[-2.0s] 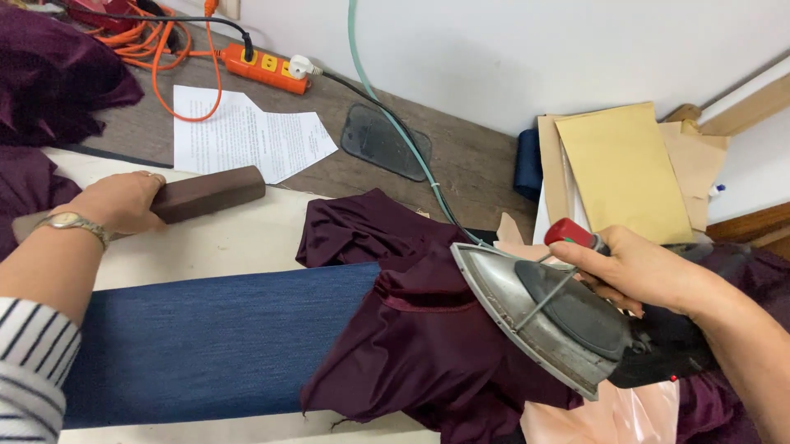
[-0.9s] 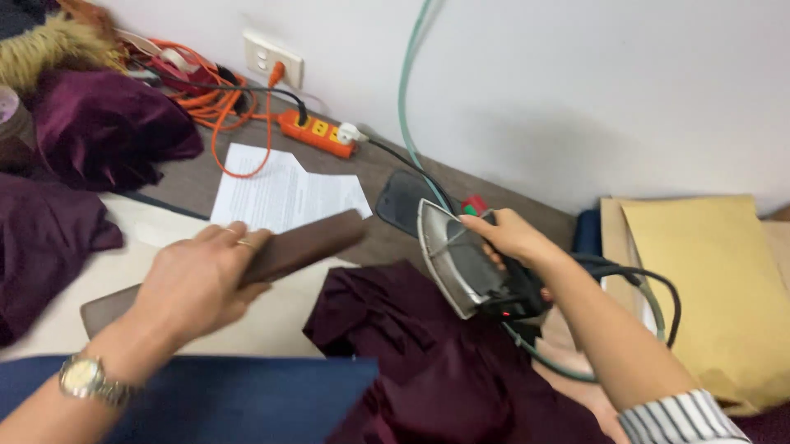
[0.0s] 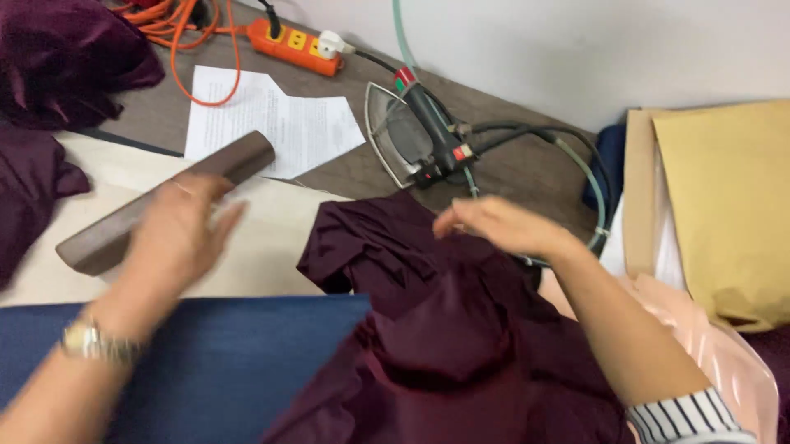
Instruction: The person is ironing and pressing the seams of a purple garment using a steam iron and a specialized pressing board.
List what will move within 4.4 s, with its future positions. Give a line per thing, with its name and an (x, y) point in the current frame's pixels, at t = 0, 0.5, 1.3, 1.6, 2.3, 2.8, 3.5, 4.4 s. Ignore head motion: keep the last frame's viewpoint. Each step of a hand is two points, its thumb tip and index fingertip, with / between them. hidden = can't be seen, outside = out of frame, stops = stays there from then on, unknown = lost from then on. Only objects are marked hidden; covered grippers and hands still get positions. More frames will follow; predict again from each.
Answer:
purple satin garment: (438, 339) (446, 379) (446, 378) (459, 410) outside outside (480, 426) (452, 382)
left hand: (242, 209)/(227, 188) (436, 280)/(412, 276) (407, 276)/(397, 268) (498, 281)/(484, 262) (471, 432)/outside outside outside (327, 345)/(320, 359)
right hand: (455, 205)/(435, 234) (455, 289)/(445, 292) (463, 286)/(433, 266) (459, 273)/(445, 264) (554, 402)/(523, 371) (712, 433)/(677, 413) (608, 377)/(620, 386) (568, 314)/(567, 317)

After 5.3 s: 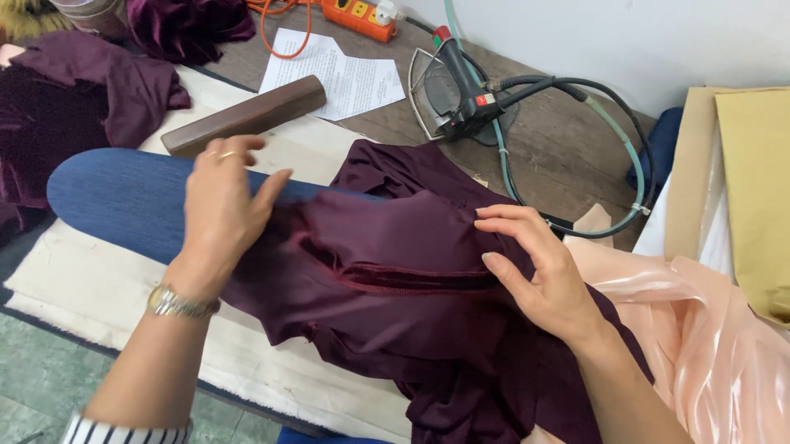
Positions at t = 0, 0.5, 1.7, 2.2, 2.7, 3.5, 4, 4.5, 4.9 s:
steam iron: (452, 91) (452, 91) (443, 96) (564, 169) (573, 345) (545, 367) (598, 247) (450, 100) (437, 92)
brown wooden clapper block: (244, 117) (244, 117) (244, 117) (244, 117) (244, 117) (244, 117) (244, 117) (237, 121) (246, 135)
purple satin garment: (420, 290) (401, 285) (405, 259) (405, 259) (395, 282) stops
left hand: (286, 174)/(260, 147) (239, 261)/(209, 263) unknown
right hand: (485, 252)/(476, 224) (428, 298)/(411, 237) (438, 67)/(449, 84) (591, 116)/(606, 157) (607, 316)/(628, 336) (568, 365)/(569, 349) (611, 185)/(663, 245) (446, 63)/(460, 80) (430, 62)/(450, 75)

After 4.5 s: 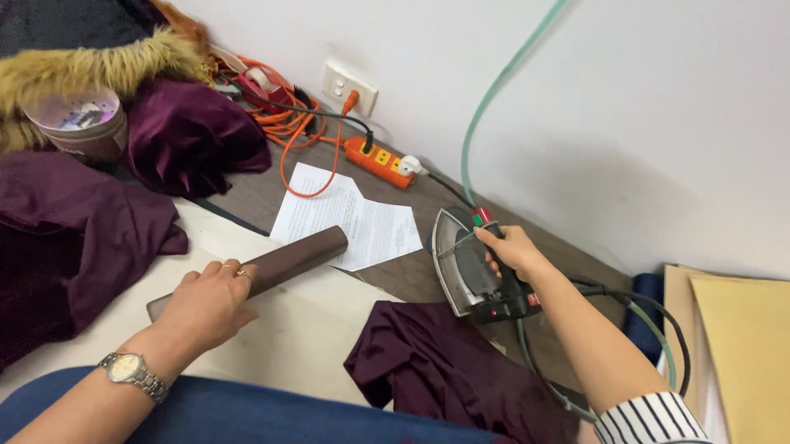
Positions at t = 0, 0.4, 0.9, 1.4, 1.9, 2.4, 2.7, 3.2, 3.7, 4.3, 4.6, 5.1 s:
steam iron: (479, 266) (459, 249) (464, 253) stops
brown wooden clapper block: (251, 276) (248, 276) (328, 318) outside (259, 235) stops
purple satin garment: (451, 382) (451, 382) (451, 382) (451, 382) outside outside outside outside (536, 436) outside outside (484, 382)
magenta round pressing ham: hidden hidden hidden hidden hidden hidden hidden outside outside (408, 303) (273, 193) (244, 190)
left hand: (250, 315)/(250, 273) (248, 303)/(249, 259) (316, 355)/(311, 301) outside (259, 256)/(261, 224) (422, 379)/(407, 366) outside outside outside outside unknown
right hand: (476, 231)/(486, 246) (456, 224)/(469, 231) (641, 428)/(617, 422) (592, 443)/(554, 423) (554, 418)/outside (524, 433)/outside (545, 428)/outside outside outside (398, 322)/(429, 249) (246, 211)/(286, 149) (233, 259)/(242, 248)

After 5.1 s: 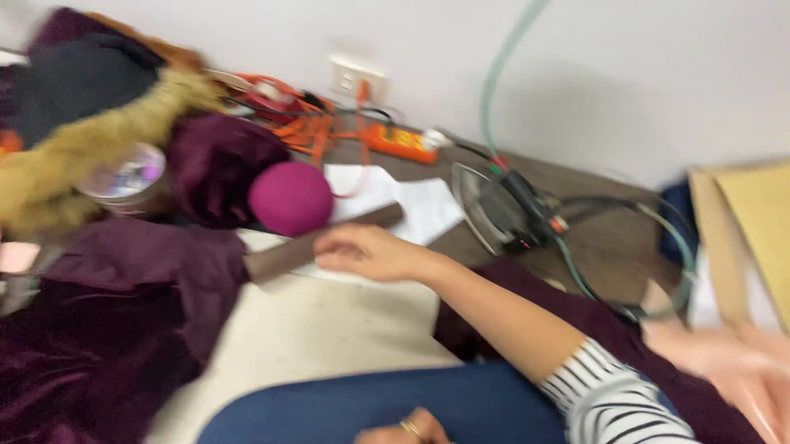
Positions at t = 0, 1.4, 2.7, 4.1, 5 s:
purple satin garment: (555, 314) outside outside (473, 443) outside
left hand: (454, 442)/outside outside (255, 346)/(243, 349) (179, 314)/(175, 312) (128, 353)/(94, 369)
right hand: (323, 265)/(321, 254) outside/(703, 442) unknown

